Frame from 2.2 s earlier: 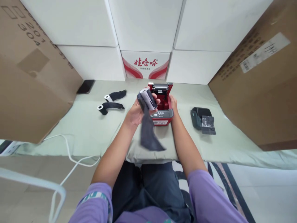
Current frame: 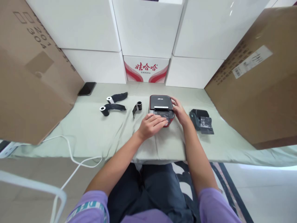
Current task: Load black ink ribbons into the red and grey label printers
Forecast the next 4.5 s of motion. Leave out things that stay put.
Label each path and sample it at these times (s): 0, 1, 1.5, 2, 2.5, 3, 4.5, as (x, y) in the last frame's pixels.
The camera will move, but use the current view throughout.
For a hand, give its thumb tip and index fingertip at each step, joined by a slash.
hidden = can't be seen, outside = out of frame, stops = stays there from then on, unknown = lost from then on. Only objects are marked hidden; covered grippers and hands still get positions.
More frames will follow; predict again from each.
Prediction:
red label printer: (161, 110) (161, 111) (171, 103) (187, 97) stops
grey label printer: (200, 120) (200, 120) (200, 120) (200, 120) (202, 122) (167, 115) (163, 115)
used black ribbon roll with print marks: (206, 123) (206, 123) (206, 123) (206, 123) (206, 123) (168, 116) (131, 108)
left hand: (164, 125)/(167, 124) (160, 122)/(156, 105) (168, 111)/(168, 105) (185, 102)/(186, 98) (187, 124)/(188, 112) (161, 126)/(162, 108) (159, 126)/(157, 112)
right hand: (171, 107)/(169, 99) (168, 111)/(166, 105) (174, 115)/(178, 95) (190, 106)/(189, 92) (211, 111)/(204, 111) (175, 104)/(171, 102) (175, 105)/(172, 100)

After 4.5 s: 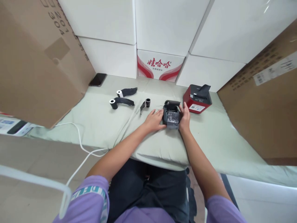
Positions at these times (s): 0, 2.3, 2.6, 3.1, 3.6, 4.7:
grey label printer: (172, 115) (164, 112) (164, 112) (164, 112) (164, 112) (166, 116)
black ink ribbon roll: (114, 104) (114, 104) (112, 99) (179, 100) (173, 109) hidden
left hand: (166, 126)/(165, 111) (167, 122)/(167, 111) (164, 120)/(165, 111) (167, 126)/(166, 110) (167, 126)/(166, 109) (167, 124)/(174, 117)
right hand: (185, 107)/(182, 101) (124, 98)/(119, 92) (113, 102)/(110, 99) (180, 102)/(183, 98) (173, 108)/(174, 105) (176, 110)/(179, 103)

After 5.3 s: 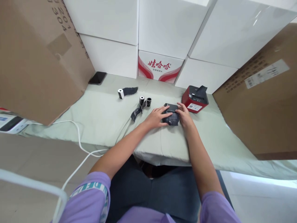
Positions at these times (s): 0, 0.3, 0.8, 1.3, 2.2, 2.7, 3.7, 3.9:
grey label printer: (171, 115) (171, 114) (171, 115) (169, 114) (203, 124) stops
left hand: (166, 124)/(172, 114) (166, 124)/(172, 115) (166, 124)/(172, 117) (165, 122)/(172, 118) (169, 126)/(177, 116) (168, 125)/(175, 115) (196, 96)/(193, 95) (186, 96)/(186, 98)
right hand: (175, 111)/(176, 103) (175, 111)/(176, 103) (177, 127)/(176, 115) (173, 118)/(173, 110) (208, 128)/(210, 121) (208, 129)/(208, 121) (202, 102)/(204, 99) (193, 106)/(194, 98)

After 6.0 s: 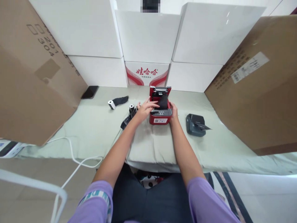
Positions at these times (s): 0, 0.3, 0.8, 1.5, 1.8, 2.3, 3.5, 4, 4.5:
black ink ribbon roll: (161, 103) (162, 107) (161, 102) (115, 98) (112, 106) (115, 110) hidden (116, 112) (116, 112)
used black ribbon roll with print marks: (132, 110) (132, 110) (132, 110) (132, 110) (132, 110) (132, 110) (126, 85) (158, 98) (160, 108)
left hand: (153, 108)/(158, 108) (157, 105)/(158, 102) (157, 108)/(158, 107) (118, 98)/(113, 95) (119, 108)/(114, 107) (118, 107)/(115, 105) (118, 85)/(121, 87) (154, 100)/(154, 96) (158, 107)/(159, 105)

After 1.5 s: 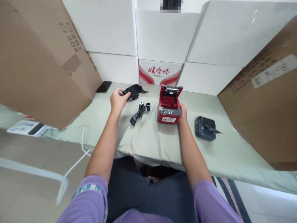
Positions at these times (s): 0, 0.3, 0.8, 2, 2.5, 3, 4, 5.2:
black ink ribbon roll: (127, 94) (124, 101) (126, 105) hidden (127, 107) stops
used black ribbon roll with print marks: (141, 106) (141, 106) (141, 106) (140, 82) (169, 97) (169, 108) hidden hidden
left hand: (130, 94)/(126, 91) (130, 104)/(125, 103) (130, 102)/(127, 100) (133, 81)/(135, 83) (165, 98)/(165, 95) (167, 106)/(169, 105) (175, 106)/(172, 111) (168, 118)/(171, 112)
right hand: (179, 102)/(178, 103) (178, 103)/(178, 103) (178, 104)/(178, 102) (178, 103)/(178, 103) (178, 103)/(177, 102) (178, 103)/(178, 102) (180, 100)/(180, 96) (178, 106)/(179, 98)

